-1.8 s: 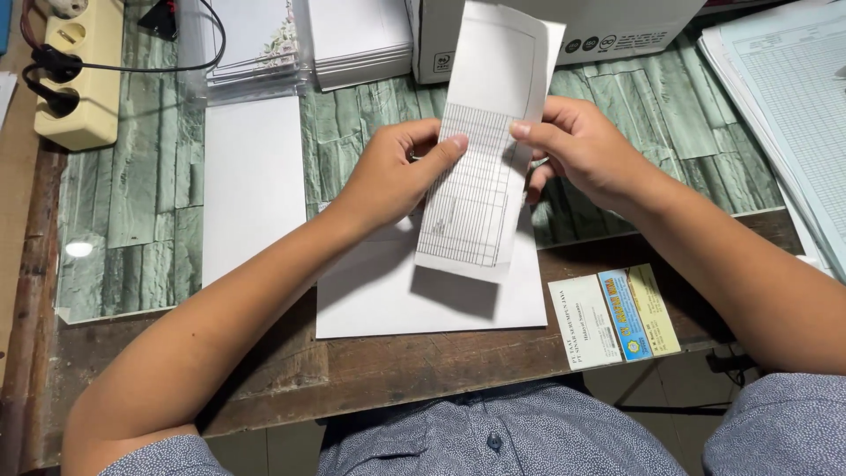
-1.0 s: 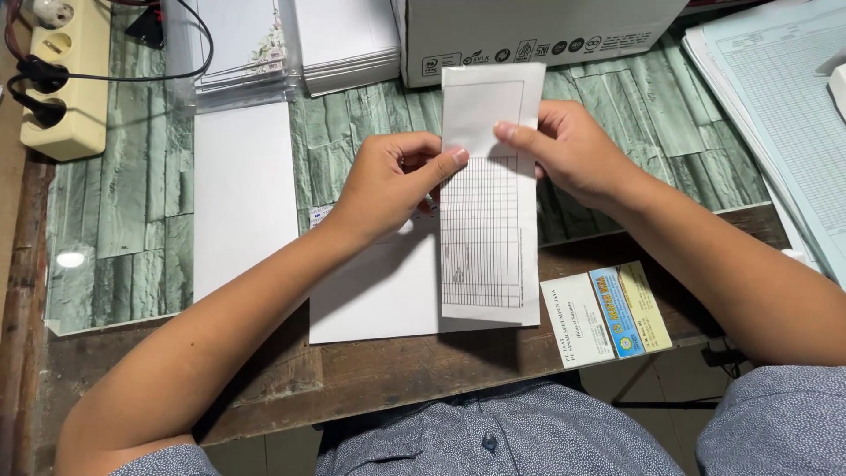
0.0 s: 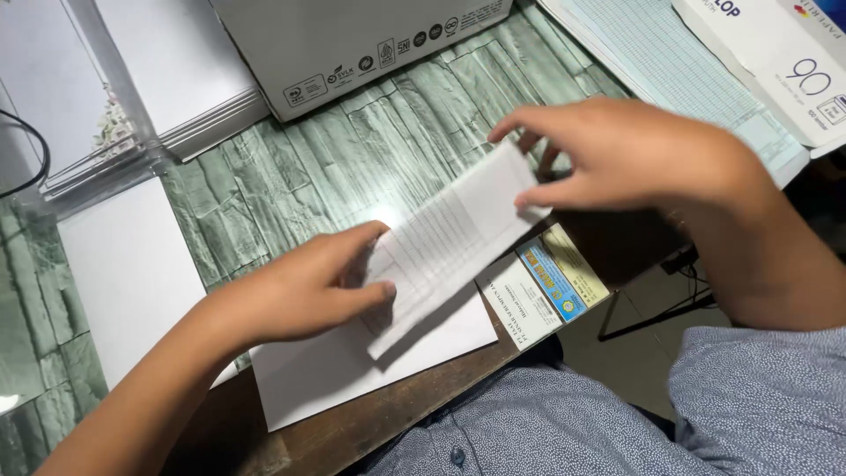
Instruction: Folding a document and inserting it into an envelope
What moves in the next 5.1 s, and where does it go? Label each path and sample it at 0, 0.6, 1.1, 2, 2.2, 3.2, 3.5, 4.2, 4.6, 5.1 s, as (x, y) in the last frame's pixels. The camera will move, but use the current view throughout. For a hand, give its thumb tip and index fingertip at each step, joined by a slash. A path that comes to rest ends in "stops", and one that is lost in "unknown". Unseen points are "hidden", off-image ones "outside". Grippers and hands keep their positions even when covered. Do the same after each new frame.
folded printed form: (452, 245) (451, 279) (472, 269) (466, 272) (468, 270) (462, 280) (465, 272) (492, 199) (495, 202) (462, 137)
white envelope: (360, 357) (360, 357) (360, 357) (360, 357) (360, 357) (360, 357) (360, 357) (360, 329) (367, 343) (356, 355)
left hand: (394, 288)/(394, 241) (427, 304)/(411, 240) (428, 308)/(411, 243) (405, 310)/(381, 251) (399, 310)/(366, 255) (386, 372)/(354, 287) (389, 390)/(335, 269) (377, 376)/(327, 293) (371, 393)/(343, 309) (373, 408)/(359, 310)
right hand: (522, 203)/(496, 142) (461, 330)/(451, 238) (496, 284)/(513, 192) (506, 281)/(517, 191) (509, 278)/(526, 183) (503, 297)/(494, 200) (505, 311)/(500, 208) (524, 248)/(544, 164) (526, 252)/(543, 162) (523, 142)/(520, 113)

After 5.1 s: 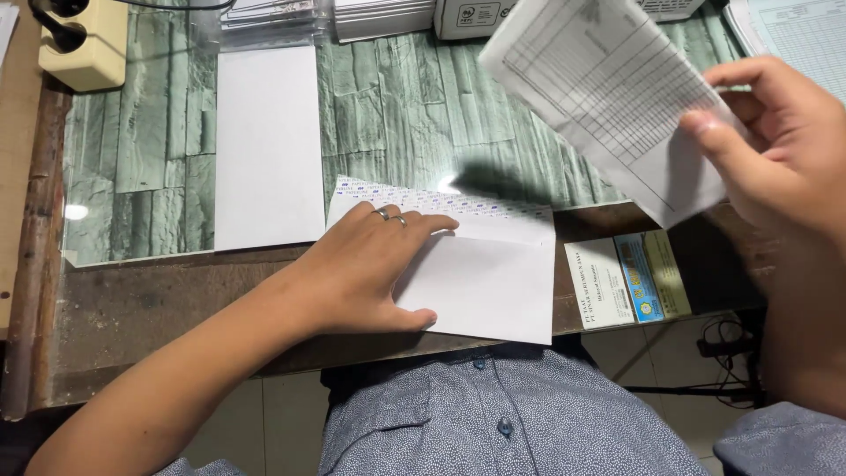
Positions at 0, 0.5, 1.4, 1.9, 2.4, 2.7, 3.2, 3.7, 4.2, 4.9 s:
folded printed form: (619, 103) (460, 106) (465, 186) (476, 202) (499, 208) (501, 222) (511, 225) (480, 191) (456, 144) (458, 154)
white envelope: (443, 262) (437, 257) (443, 282) (453, 292) (472, 297) (464, 303) (473, 300) (474, 272) (462, 227) (438, 269)
left hand: (432, 319)/(449, 231) (452, 276)/(419, 237) (450, 265)/(424, 250) (439, 263)/(421, 235) (445, 249)/(437, 233) (430, 249)/(425, 237) (431, 244)/(427, 235) (423, 217)/(419, 211) (410, 193)/(401, 191) (492, 327)/(476, 225)
right hand: (683, 125)/(691, 98) (523, 147)/(534, 123) (511, 212)/(474, 171) (520, 229)/(483, 199) (497, 193)/(472, 148) (496, 214)/(468, 164) (499, 222)/(471, 166) (507, 208)/(472, 137) (530, 154)/(506, 107) (510, 186)/(506, 152)

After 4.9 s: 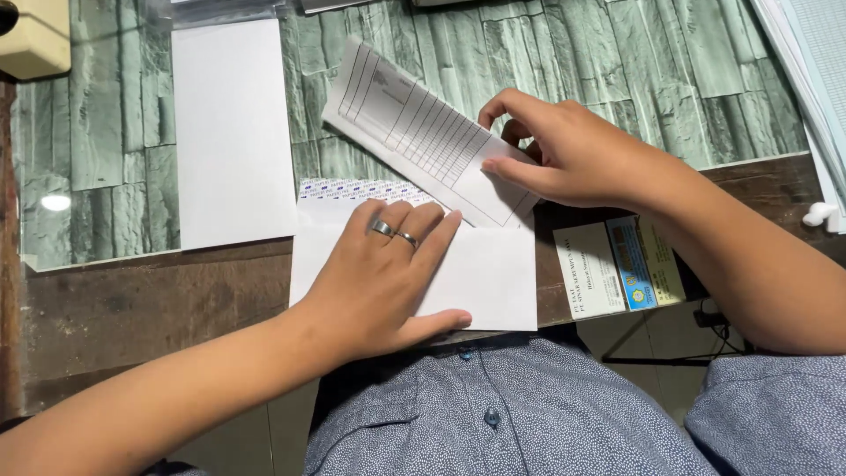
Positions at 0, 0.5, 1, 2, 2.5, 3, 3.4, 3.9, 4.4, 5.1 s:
folded printed form: (434, 138) (436, 138) (441, 138) (441, 178) (430, 193) (436, 198) (438, 204) (401, 166) (417, 182) (402, 192)
white envelope: (415, 262) (416, 260) (420, 261) (424, 263) (422, 263) (419, 255) (414, 240) (370, 159) (379, 172) (378, 172)
left hand: (472, 322)/(452, 215) (465, 314)/(455, 234) (466, 322)/(466, 230) (464, 306)/(468, 234) (464, 296)/(470, 234) (448, 243)/(454, 225) (428, 227)/(455, 215) (385, 183)/(402, 187) (388, 190)/(405, 201) (373, 221)/(399, 210)
right hand: (490, 170)/(485, 133) (503, 163)/(493, 129) (512, 163)/(473, 109) (493, 199)/(449, 140) (481, 210)/(434, 163) (479, 214)/(432, 181) (489, 219)/(437, 185) (485, 175)/(491, 122) (483, 193)/(482, 157) (485, 197)/(482, 176)

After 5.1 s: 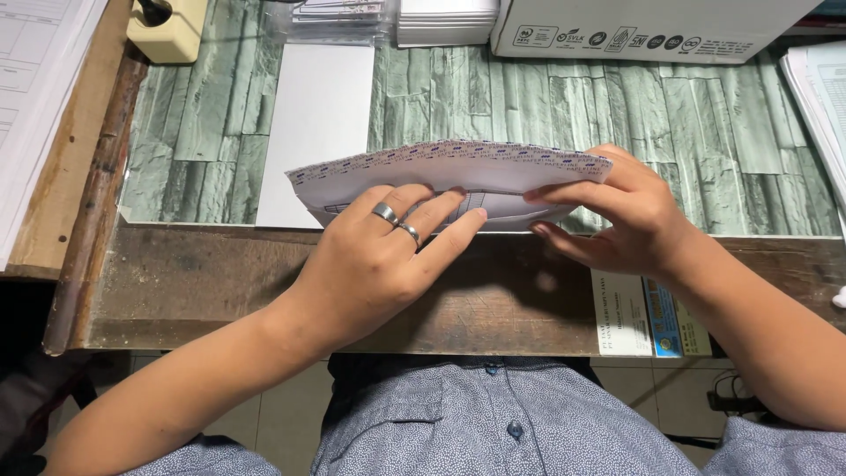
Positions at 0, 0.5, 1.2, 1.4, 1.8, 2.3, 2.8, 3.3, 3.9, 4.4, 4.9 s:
white envelope: (449, 182) (469, 186) (464, 212) (467, 207) (358, 109) (315, 136) stops
left hand: (447, 220)/(470, 215) (367, 181)/(353, 119) (349, 178)/(368, 163) (361, 180)/(371, 173) (238, 90)/(230, 68) (350, 226)/(339, 211) (336, 191)/(340, 147) (388, 126)/(361, 64) unknown
right hand: (536, 222)/(538, 202) (564, 166)/(568, 136) (550, 172)/(542, 162) (574, 163)/(547, 168) (549, 172)/(532, 172) (547, 176)/(529, 176) (545, 180)/(526, 178) (546, 184)/(527, 183) stops

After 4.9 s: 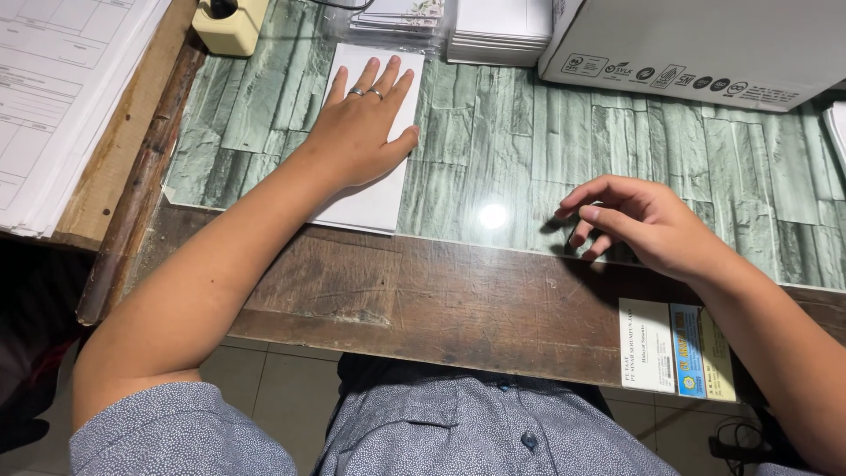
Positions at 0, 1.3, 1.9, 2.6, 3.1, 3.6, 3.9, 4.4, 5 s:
left hand: (416, 129)/(410, 71) (402, 130)/(391, 110) (433, 173)/(407, 101) (417, 159)/(419, 139) (412, 147)/(412, 124) (418, 143)/(423, 117) (463, 90)/(483, 32) (477, 27)/(499, 16) (509, 73)/(502, 91)
right hand: (586, 213)/(564, 209) (584, 213)/(565, 209) (584, 212)/(563, 206) (580, 213)/(561, 208) (579, 213)/(560, 208) (573, 219)/(555, 213) (572, 217)/(556, 211) (574, 218)/(558, 213) (587, 203)/(561, 191)

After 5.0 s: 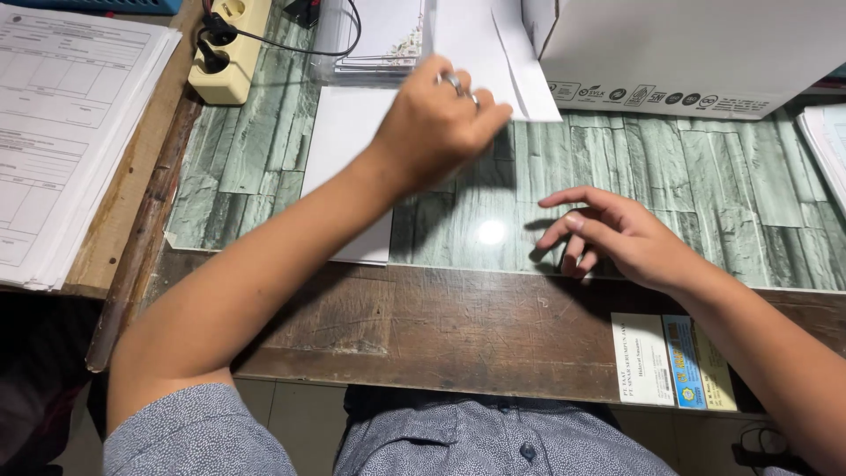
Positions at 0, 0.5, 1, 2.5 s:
white envelope: (486, 59) (512, 220) (532, 312) (523, 282)
left hand: (481, 105)/(476, 122) (521, 277)/(541, 253) (493, 268)/(497, 234) (498, 275)/(527, 223)
right hand: (568, 220)/(543, 209) (561, 247)/(539, 213) (586, 307)/(530, 274) (570, 231)/(576, 218)

